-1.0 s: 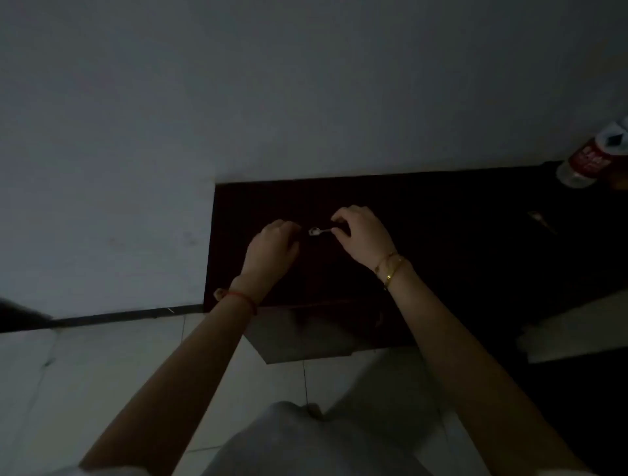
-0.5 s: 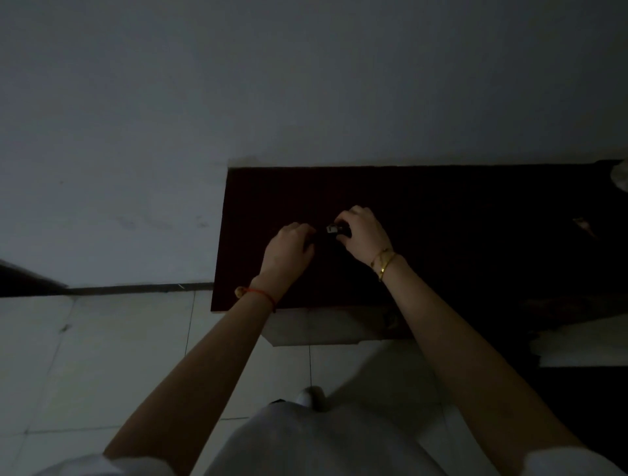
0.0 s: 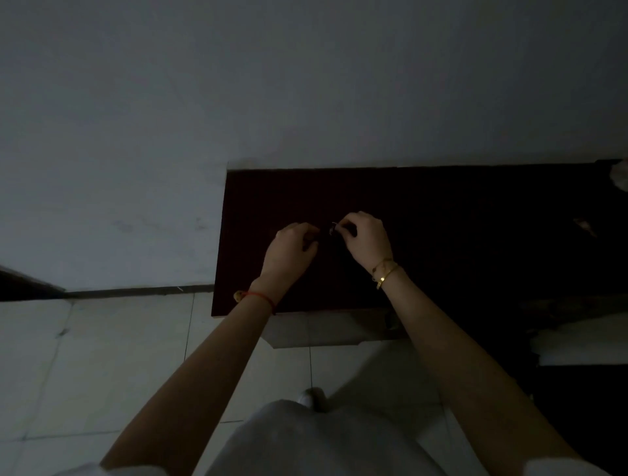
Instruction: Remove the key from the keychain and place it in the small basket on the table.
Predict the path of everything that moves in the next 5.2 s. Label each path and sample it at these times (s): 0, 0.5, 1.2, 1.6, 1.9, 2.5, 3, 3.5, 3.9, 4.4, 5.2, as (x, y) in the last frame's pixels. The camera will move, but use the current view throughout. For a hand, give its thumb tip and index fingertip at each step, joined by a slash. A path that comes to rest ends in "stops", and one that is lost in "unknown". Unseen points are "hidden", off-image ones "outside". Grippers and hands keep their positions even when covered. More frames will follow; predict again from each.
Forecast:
silver key: (334, 229) (355, 223) (435, 257) (551, 310) outside outside outside outside outside outside outside
left hand: (315, 242)/(317, 229) (349, 242)/(353, 241) (419, 270)/(422, 276) (532, 320)/(530, 324) outside outside outside outside outside outside outside
right hand: (338, 227)/(341, 228) (358, 224)/(363, 221) (448, 256)/(445, 258) (565, 311)/(555, 310) outside outside outside outside outside outside outside

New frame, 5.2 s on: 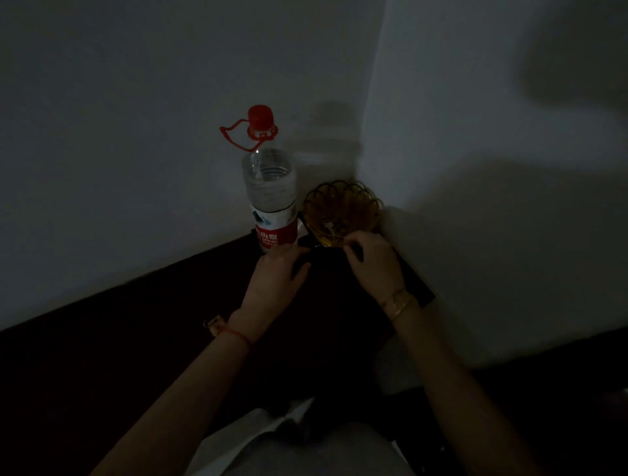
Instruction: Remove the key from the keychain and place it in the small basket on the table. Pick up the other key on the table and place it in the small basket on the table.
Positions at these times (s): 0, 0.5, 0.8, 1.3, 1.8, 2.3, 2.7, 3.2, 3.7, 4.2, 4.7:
brass key: (216, 326) (216, 326) (216, 326) (221, 331) (217, 323) (212, 314) (249, 294) (314, 261) (349, 217) (340, 210) hidden
left hand: (307, 265)/(309, 249) (232, 293)/(233, 273) (180, 335)/(180, 311) (158, 351)/(158, 329) (151, 353)/(151, 331) (204, 343)/(203, 326) (241, 320)/(244, 315) (307, 283)/(309, 282) (342, 232)/(341, 230) (328, 226)/(331, 219) (325, 230)/(331, 224)
right hand: (347, 247)/(346, 244) (289, 266)/(286, 256) (238, 299)/(238, 290) (207, 324)/(206, 312) (207, 324)/(206, 324) (211, 309)/(212, 308) (247, 280)/(250, 280) (320, 249)/(325, 249) (357, 203)/(358, 203) (346, 199)/(345, 202) (343, 202)/(346, 204)

